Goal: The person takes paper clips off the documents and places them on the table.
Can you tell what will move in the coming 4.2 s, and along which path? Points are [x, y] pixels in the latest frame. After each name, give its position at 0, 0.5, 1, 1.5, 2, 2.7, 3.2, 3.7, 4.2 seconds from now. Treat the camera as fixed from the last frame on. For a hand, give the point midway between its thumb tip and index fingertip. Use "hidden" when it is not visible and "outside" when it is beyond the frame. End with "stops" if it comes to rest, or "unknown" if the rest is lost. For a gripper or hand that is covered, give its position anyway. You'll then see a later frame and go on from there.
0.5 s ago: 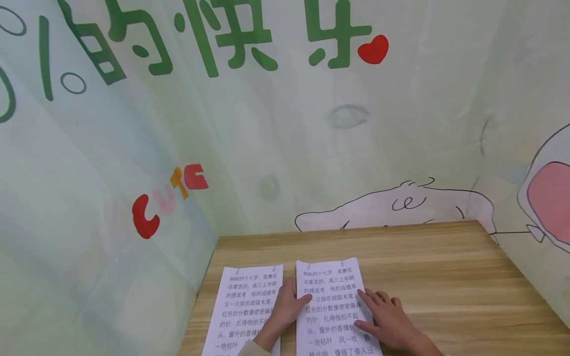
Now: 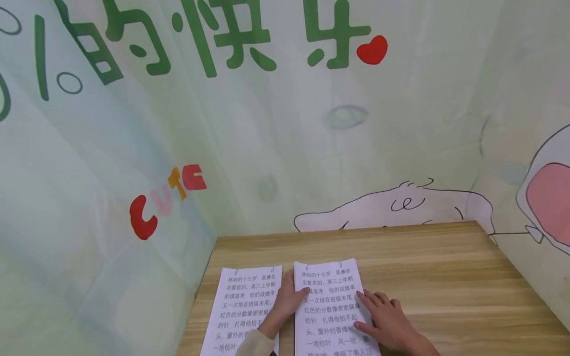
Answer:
printed white paper document: [333, 310] [333, 308] [336, 307] [341, 304] [344, 305] [341, 300] [343, 301] stops
small paper clip: [340, 264] [340, 264] [343, 260] [351, 250] [356, 251] [356, 250] [358, 252] stops
small paper clip: [307, 266] [308, 264] [310, 257] [313, 251] [314, 253] [312, 252] [314, 255] stops
right hand: [343, 305] [343, 304] [346, 288] [347, 254] [342, 243] [342, 250] [344, 253] stops

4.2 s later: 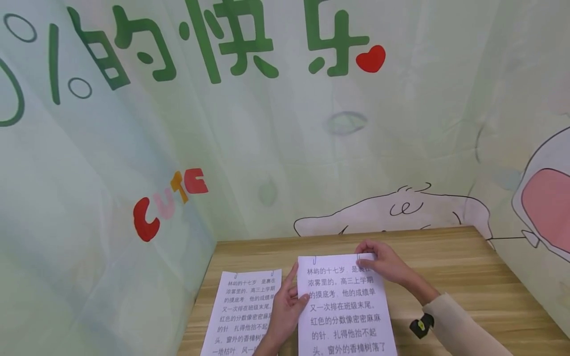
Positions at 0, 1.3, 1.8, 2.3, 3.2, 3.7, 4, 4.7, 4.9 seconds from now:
small paper clip: [358, 257] [358, 257] [358, 257] [359, 256] [362, 256] [365, 252] [368, 249] [377, 250] [379, 252]
right hand: [344, 258] [344, 258] [343, 257] [344, 256] [347, 256] [349, 253] [353, 249] [360, 248] [361, 250]

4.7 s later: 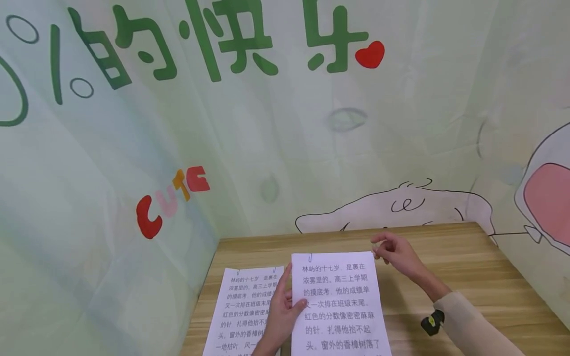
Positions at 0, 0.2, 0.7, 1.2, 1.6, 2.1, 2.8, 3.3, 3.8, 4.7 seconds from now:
small paper clip: [378, 246] [380, 248] [381, 258] [384, 268] [382, 273] [380, 281] [379, 284] [379, 286] [379, 286] hidden
right hand: [361, 244] [362, 246] [365, 258] [368, 268] [367, 271] [365, 281] [366, 283] [362, 253] [350, 234] [325, 235]

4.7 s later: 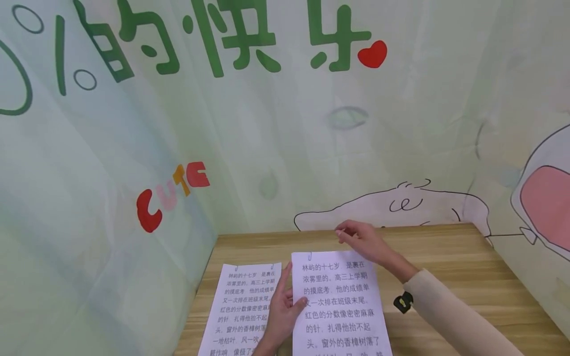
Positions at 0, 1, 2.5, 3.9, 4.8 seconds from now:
small paper clip: [309, 256] [314, 256] [317, 255] [318, 252] [333, 239]
left hand: [288, 278] [294, 279] [296, 277] [297, 277] [298, 285]
right hand: [324, 232] [300, 251] [303, 257] [302, 254] [317, 237]

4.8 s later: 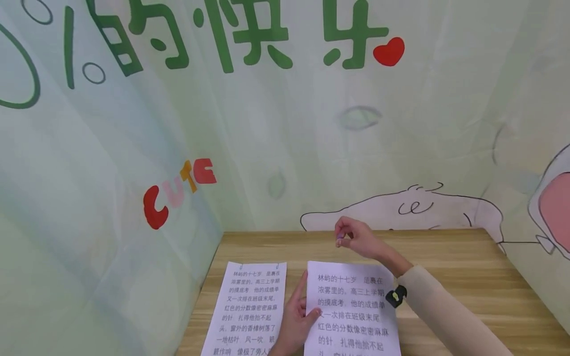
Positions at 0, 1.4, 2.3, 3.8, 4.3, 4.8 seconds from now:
printed white paper document: [352, 310] [350, 309] [349, 309] [338, 308] stops
small paper clip: [340, 241] [349, 243] [360, 236] [390, 255] [391, 273] [389, 280]
left hand: [304, 287] [300, 284] [300, 285] [290, 285] stops
right hand: [323, 238] [337, 240] [345, 234] [373, 255] [377, 272] [375, 280]

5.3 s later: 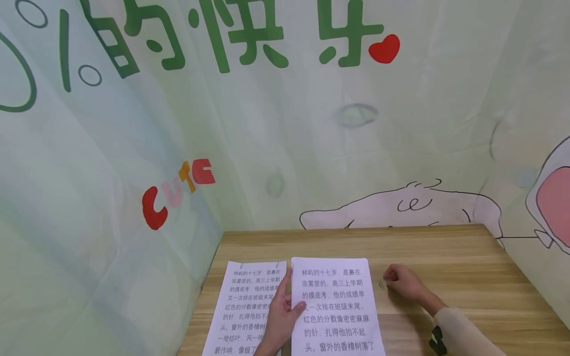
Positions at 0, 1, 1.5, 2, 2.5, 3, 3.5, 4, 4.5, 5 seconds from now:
left hand: [288, 283] [289, 277] [289, 276] [256, 275] [223, 284] [220, 292] [219, 288] [217, 285] [213, 280] [212, 274]

